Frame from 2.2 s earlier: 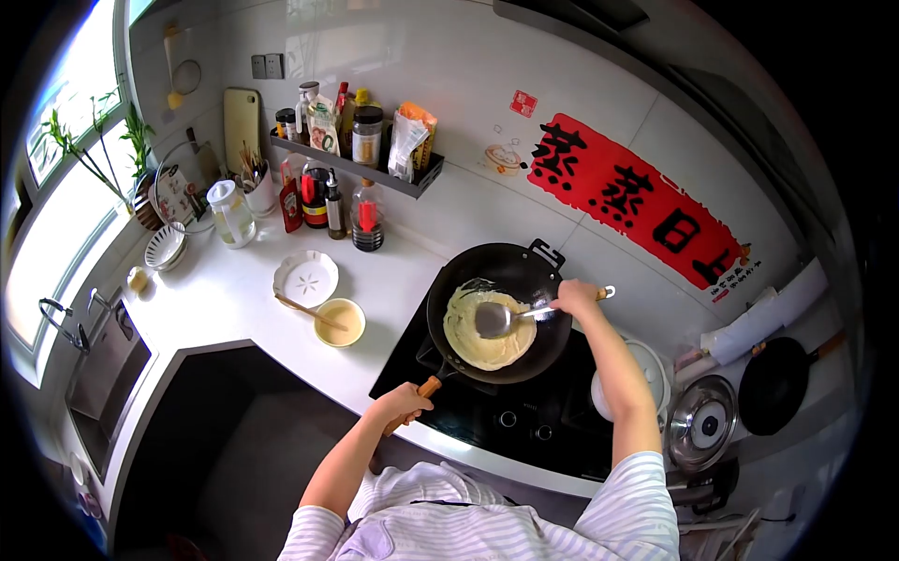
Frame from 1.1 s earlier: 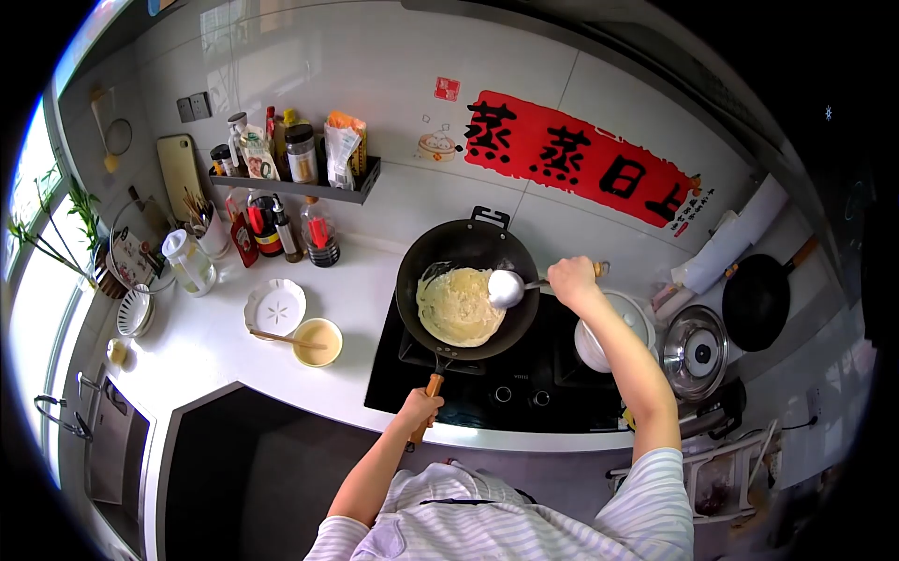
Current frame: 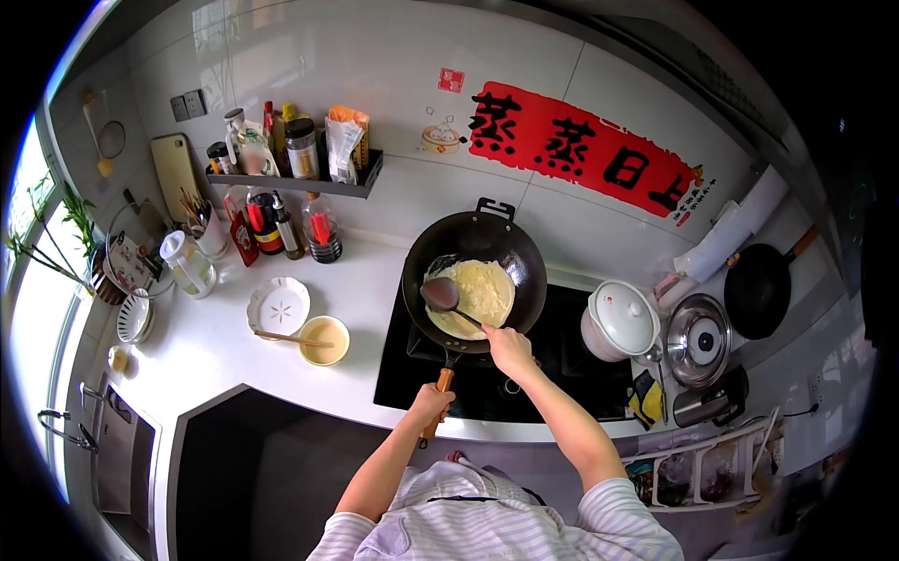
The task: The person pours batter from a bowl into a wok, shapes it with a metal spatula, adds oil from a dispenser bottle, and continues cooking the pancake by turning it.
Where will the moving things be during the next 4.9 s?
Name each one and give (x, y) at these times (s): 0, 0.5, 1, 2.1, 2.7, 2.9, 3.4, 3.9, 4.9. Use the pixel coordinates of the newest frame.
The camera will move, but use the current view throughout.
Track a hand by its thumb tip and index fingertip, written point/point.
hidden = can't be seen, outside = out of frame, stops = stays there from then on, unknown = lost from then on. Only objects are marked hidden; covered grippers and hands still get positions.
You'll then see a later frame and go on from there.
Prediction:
metal spatula with wooden handle: (471, 318) (476, 335) (512, 328) (541, 245) (539, 292) (542, 282) (527, 298) (541, 296) (546, 284)
right hand: (493, 335)/(485, 327) (500, 348)/(492, 342) (536, 327)/(529, 329) (567, 242)/(569, 241) (552, 284)/(555, 286) (552, 278)/(556, 279) (544, 290)/(544, 293) (556, 285)/(558, 287) (564, 277)/(566, 279)

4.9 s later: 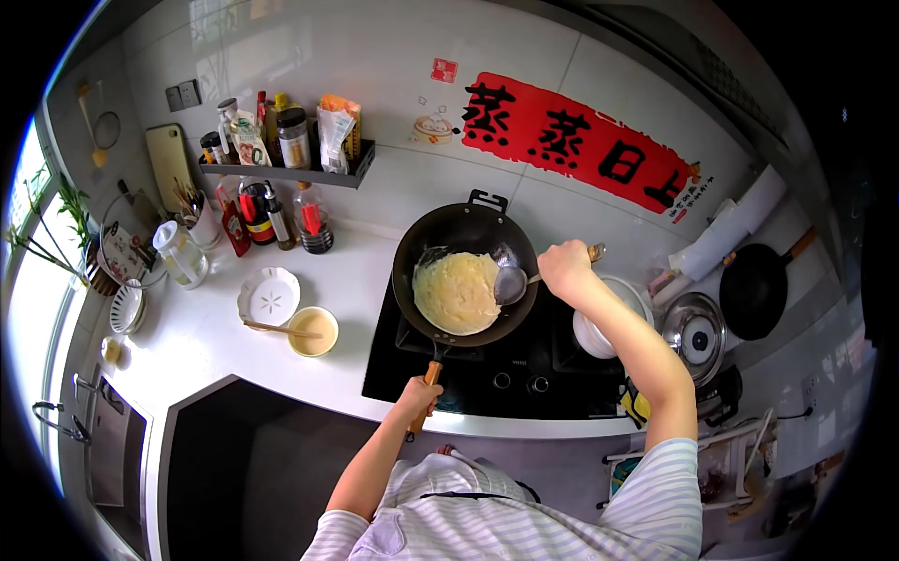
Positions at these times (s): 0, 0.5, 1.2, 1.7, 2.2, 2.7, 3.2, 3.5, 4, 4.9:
metal spatula with wooden handle: (537, 278) (499, 282) (489, 315) (463, 284) (207, 288) (163, 274) (237, 249) (339, 307) (416, 326) (370, 341)
seasoning jar with black lid: (294, 137) (294, 137) (294, 137) (294, 137) (294, 137) (292, 134) (293, 278) (381, 362) (459, 375) (499, 249)
left hand: (441, 390)/(435, 390) (441, 390)/(435, 389) (445, 379)/(436, 389) (429, 357)/(422, 351) (238, 304)/(247, 309) (182, 304)/(183, 314) (257, 297)/(258, 293) (358, 353)/(347, 355) (435, 372)/(418, 374) (400, 365)/(386, 376)
right hand: (555, 270)/(557, 272) (520, 286)/(523, 289) (514, 318)/(508, 315) (501, 303)/(499, 298) (264, 237)/(276, 213) (275, 141)/(308, 124) (307, 303)/(296, 249) (394, 387)/(393, 339) (472, 395)/(472, 353) (496, 266)/(497, 224)

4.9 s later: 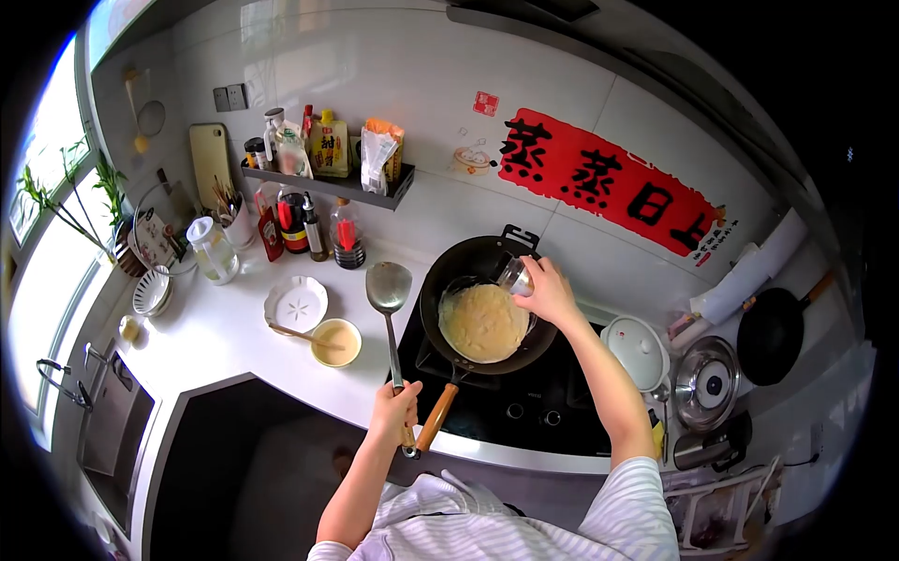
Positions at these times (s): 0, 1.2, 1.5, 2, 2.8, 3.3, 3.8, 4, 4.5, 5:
metal spatula with wooden handle: (393, 358) (371, 358) (366, 355) (363, 354) (354, 356) (275, 329) (286, 325) (351, 316) (525, 334) (518, 341)
seasoning jar with black lid: (525, 282) (530, 274) (539, 291) (527, 299) (551, 302) (362, 274) (350, 285) stops
left hand: (419, 384)/(404, 392) (386, 388)/(374, 394) (379, 384)/(367, 391) (374, 383)/(364, 390) (365, 383)/(356, 390) (288, 355)/(282, 367) (296, 356)/(310, 352) (363, 353)/(374, 339) (450, 411)/(437, 395) (439, 396)/(423, 399)
right hand: (521, 298)/(526, 258) (523, 291)/(538, 252) (538, 311)/(550, 269) (526, 313)/(537, 276) (539, 302)/(562, 282) (353, 283)/(378, 266) (343, 317)/(350, 301) (365, 372)/(373, 337) (540, 376)/(544, 357) (544, 355)/(539, 345)

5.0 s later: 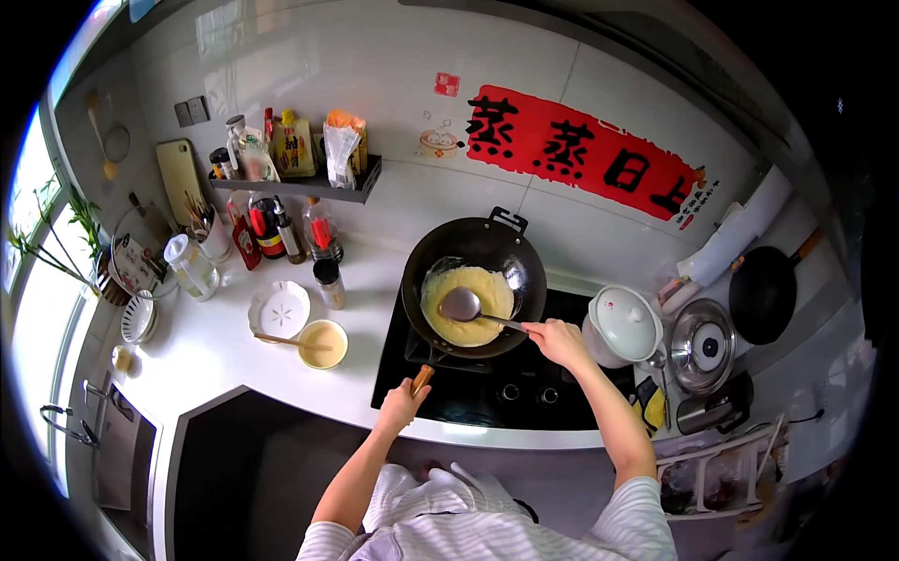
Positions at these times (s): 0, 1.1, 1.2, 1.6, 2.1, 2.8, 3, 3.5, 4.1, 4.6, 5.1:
metal spatula with wooden handle: (504, 323) (530, 309) (520, 302) (525, 309) (509, 324) (512, 323) (524, 317) (528, 311) (519, 326) (532, 322) (522, 321)
right hand: (532, 334)/(526, 325) (555, 307)/(549, 305) (550, 306)/(544, 304) (555, 313)/(546, 311) (540, 328)/(532, 323) (544, 326)/(537, 323) (552, 321)/(545, 316) (554, 318)/(547, 313) (550, 329)/(543, 324) (561, 326)/(552, 322) (554, 327)/(546, 320)

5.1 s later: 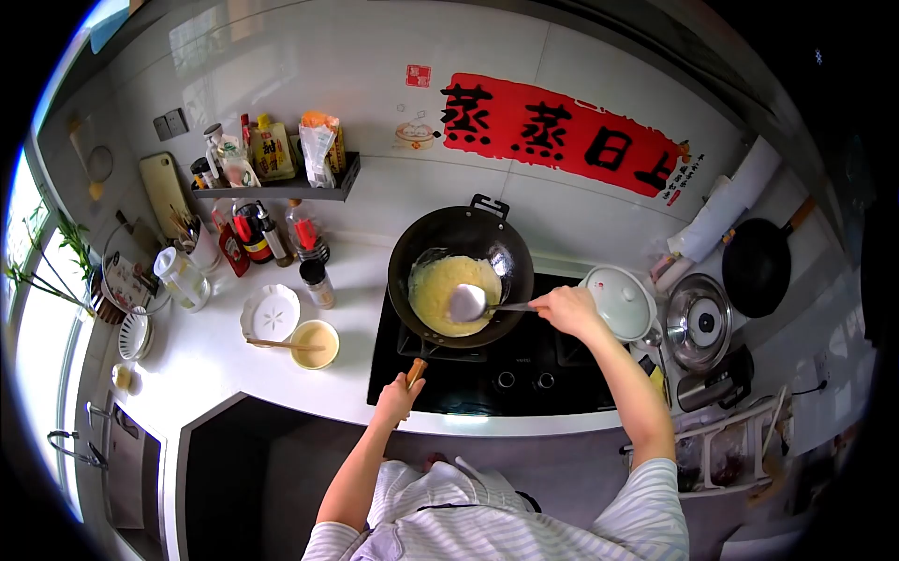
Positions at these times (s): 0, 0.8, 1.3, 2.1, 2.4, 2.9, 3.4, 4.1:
metal spatula with wooden handle: (510, 307) (503, 323) (504, 313) (523, 316) (455, 304) (209, 310) (142, 286) (147, 283)
glass oil dispenser with white top: (215, 150) (215, 150) (215, 150) (215, 150) (215, 150) (215, 150) (218, 151) (184, 116)
left hand: (423, 381)/(409, 385) (423, 381)/(409, 386) (424, 381)/(410, 386) (424, 381)/(409, 388) (419, 383)/(401, 377) (242, 332)/(253, 326) (156, 318)/(158, 320) (155, 317)/(157, 319)
right hand: (542, 311)/(534, 305) (532, 329)/(526, 323) (533, 322)/(527, 316) (547, 323)/(541, 316) (498, 330)/(497, 314) (251, 319)/(249, 318) (211, 160)/(223, 158) (186, 112)/(186, 121)

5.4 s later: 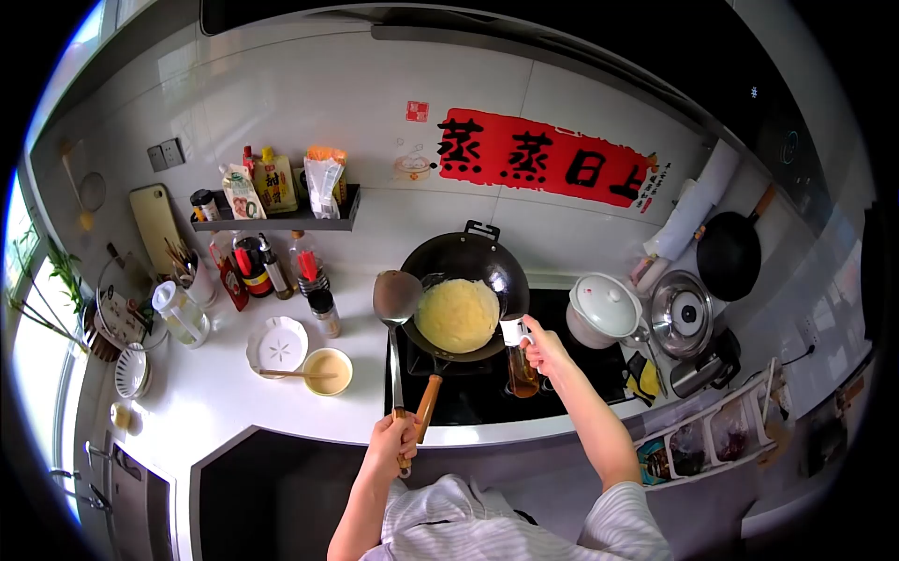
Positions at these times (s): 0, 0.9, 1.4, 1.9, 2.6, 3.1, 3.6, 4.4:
metal spatula with wooden handle: (396, 373) (380, 361) (375, 359) (371, 361) (379, 364) (385, 366) stops
glass oil dispenser with white top: (520, 356) (497, 342) (487, 321) (475, 314) (481, 339) (508, 361) (500, 375) (494, 380)
left hand: (409, 419)/(415, 422) (387, 410)/(393, 412) (382, 407)/(388, 409) (378, 409)/(384, 412) unknown
right hand: (527, 315)/(525, 346) (506, 302)/(505, 328) (492, 283)/(491, 304) (479, 273)/(476, 296) (489, 300)/(488, 326) (517, 322)/(514, 347) (508, 339)/(506, 364) (506, 344)/(501, 368)

